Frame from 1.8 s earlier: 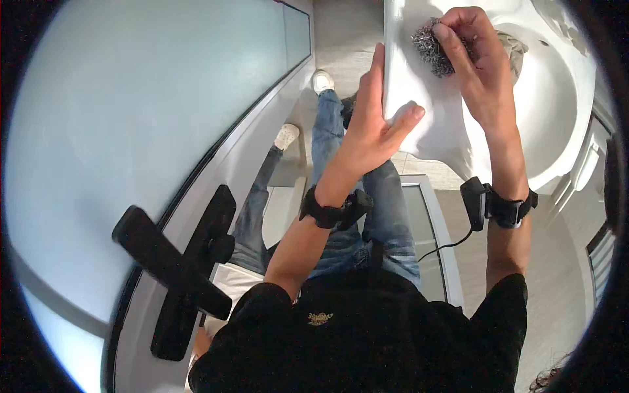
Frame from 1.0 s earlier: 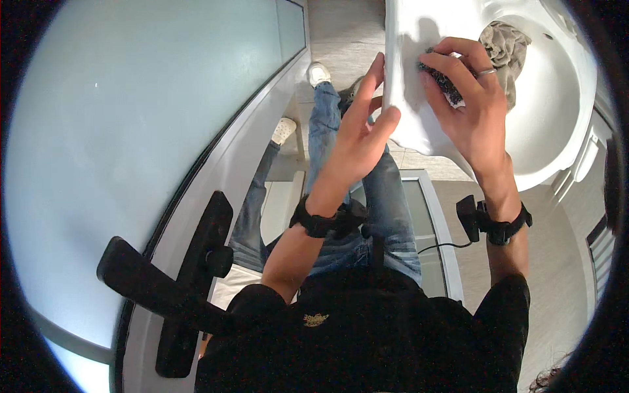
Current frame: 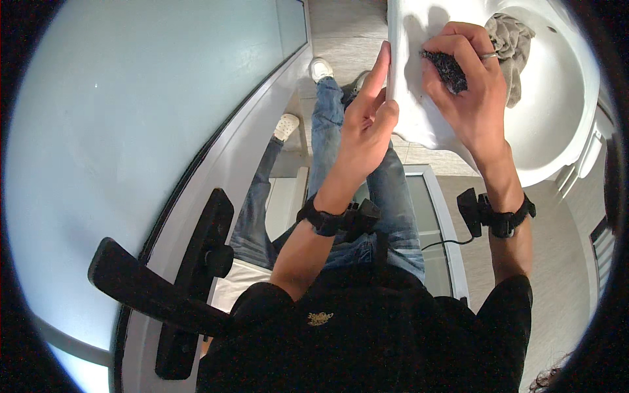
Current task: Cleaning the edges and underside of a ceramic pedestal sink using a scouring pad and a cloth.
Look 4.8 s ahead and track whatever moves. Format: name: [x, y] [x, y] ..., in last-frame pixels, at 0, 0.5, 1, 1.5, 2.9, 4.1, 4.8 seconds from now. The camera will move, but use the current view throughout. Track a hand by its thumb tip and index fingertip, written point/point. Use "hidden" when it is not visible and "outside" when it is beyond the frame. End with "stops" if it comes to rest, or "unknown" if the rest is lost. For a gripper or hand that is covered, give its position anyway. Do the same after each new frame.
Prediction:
left hand: [394, 106]/[378, 50] [402, 98]/[378, 46] [390, 92]/[379, 52] [399, 90]/[379, 42] [402, 93]/[383, 43] [399, 108]/[384, 51] [407, 119]/[388, 65]
right hand: [429, 65]/[432, 49] [432, 63]/[435, 43] [434, 64]/[433, 45] [436, 63]/[433, 42] [436, 62]/[442, 39] [439, 56]/[445, 38] [439, 63]/[445, 42]

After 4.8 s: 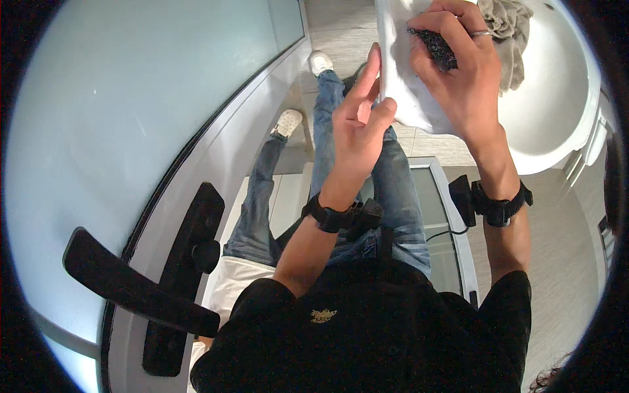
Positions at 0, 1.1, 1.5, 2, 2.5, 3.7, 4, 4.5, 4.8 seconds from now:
steel wool scouring pad: [437, 49] [431, 51] [401, 69] [405, 76] [402, 90] [412, 107] [409, 106] [412, 88] [423, 104]
left hand: [396, 104]/[375, 54] [392, 95]/[374, 49] [380, 89]/[364, 45] [374, 40]/[402, 35] [364, 46]/[405, 49] [372, 39]/[412, 43] [365, 39]/[406, 42] [370, 38]/[408, 44] [376, 41]/[409, 43]
right hand: [420, 48]/[422, 27] [412, 50]/[408, 34] [391, 74]/[385, 62] [404, 92]/[399, 81] [398, 96]/[391, 89] [402, 94]/[400, 91] [395, 95]/[395, 92] [395, 83]/[395, 78] [410, 93]/[412, 89]

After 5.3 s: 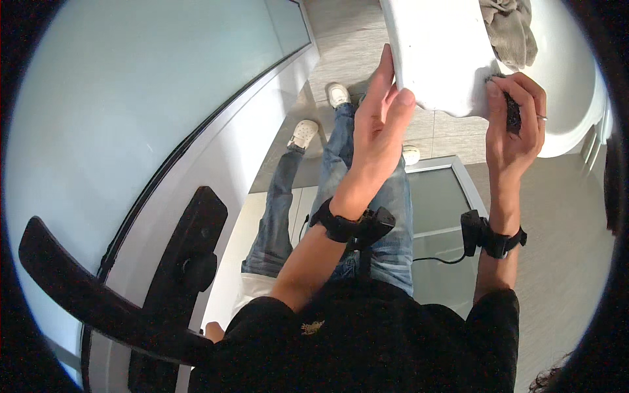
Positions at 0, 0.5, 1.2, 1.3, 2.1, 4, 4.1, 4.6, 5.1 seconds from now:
steel wool scouring pad: [509, 106] [506, 97] [509, 101] [511, 101] [519, 106] [522, 103] stops
left hand: [413, 85]/[390, 46] [404, 84]/[377, 43] [400, 85]/[388, 47] [402, 82]/[388, 46] [424, 85]/[402, 44] [422, 77]/[414, 41] [423, 79]/[412, 41] [427, 79]/[406, 37] [422, 87]/[391, 39]
right hand: [493, 87]/[498, 82] [488, 75]/[492, 70] [492, 78]/[496, 73] [493, 78]/[497, 73] [504, 83]/[508, 78] [506, 79]/[510, 74] stops

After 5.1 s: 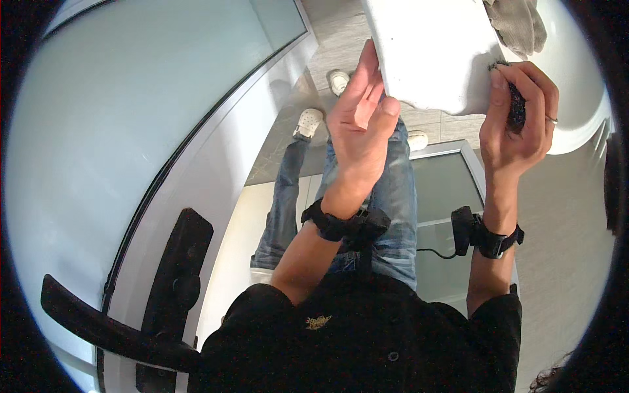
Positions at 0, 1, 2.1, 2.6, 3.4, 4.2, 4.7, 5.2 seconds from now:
steel wool scouring pad: [515, 101] [508, 106] [434, 47] outside outside [294, 7] [304, 23] [311, 36]
left hand: [397, 98]/[364, 43] [408, 5]/outside [381, 28]/outside [397, 19]/outside [327, 57]/[266, 10] [334, 64]/[274, 13] [346, 59]/[286, 6] [349, 58]/[283, 4]
right hand: [496, 75]/[502, 69] [487, 95]/[489, 84] [428, 55]/[421, 41] outside [306, 8]/[264, 5] [326, 8]/[283, 11] [342, 18]/[297, 18] [338, 22]/[304, 26]

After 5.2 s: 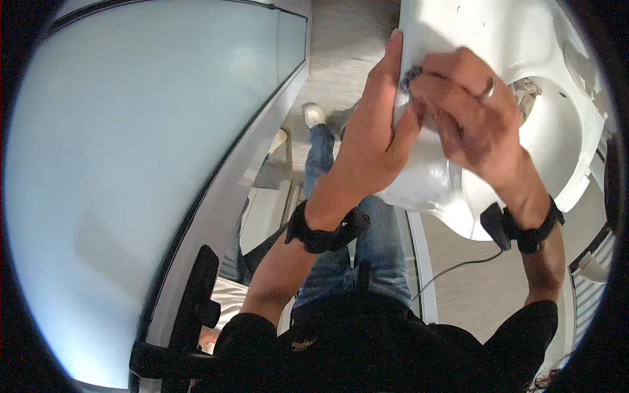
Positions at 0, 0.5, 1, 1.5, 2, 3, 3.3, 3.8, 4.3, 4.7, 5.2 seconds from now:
steel wool scouring pad: [417, 81] [419, 44] [418, 57] [404, 88] [436, 69] [449, 43] [426, 68] [448, 66] [459, 35] [424, 110] [425, 98]
left hand: [422, 106]/[391, 36] [416, 108]/[385, 39] [415, 105]/[383, 35] [411, 107]/[374, 36] [401, 65]/[386, 9] [415, 23]/outside [411, 75]/[394, 16] [407, 51]/[397, 7] [416, 19]/outside [415, 115]/[395, 53] [415, 96]/[402, 40]
right hand: [435, 82]/[425, 75] [441, 69]/[422, 56] [432, 68]/[421, 60] [422, 85]/[409, 79] [421, 72]/[417, 65] [434, 48]/[432, 35] [429, 84]/[421, 75] [431, 71]/[430, 61] [437, 40]/[438, 30] [431, 122]/[426, 117] [433, 114]/[428, 98]

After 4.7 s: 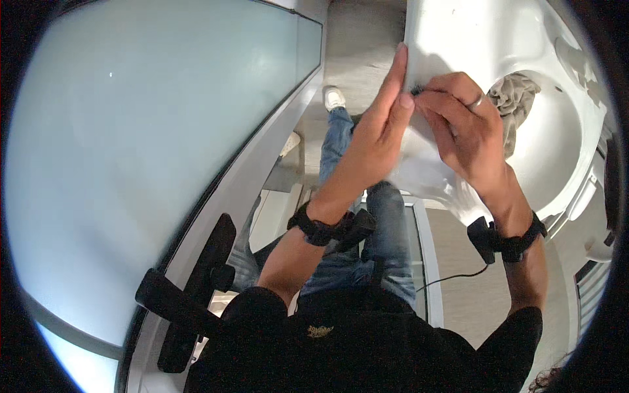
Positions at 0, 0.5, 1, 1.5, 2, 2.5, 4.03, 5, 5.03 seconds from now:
steel wool scouring pad: [423, 94] [423, 84] [426, 59] [424, 65] [428, 61] [420, 111] [451, 106] [450, 102] [449, 101]
left hand: [414, 98]/[398, 45] [414, 82]/[404, 35] [416, 59]/[407, 16] [416, 64]/[405, 22] [417, 57]/[406, 15] [407, 105]/[396, 63] [419, 66]/[400, 15] [415, 55]/outside [415, 54]/outside
right hand: [430, 107]/[424, 99] [431, 100]/[425, 83] [432, 76]/[429, 66] [430, 77]/[429, 66] [431, 70]/[429, 59] [422, 131]/[419, 120] [439, 100]/[443, 89] [436, 95]/[439, 82] [436, 96]/[439, 82]

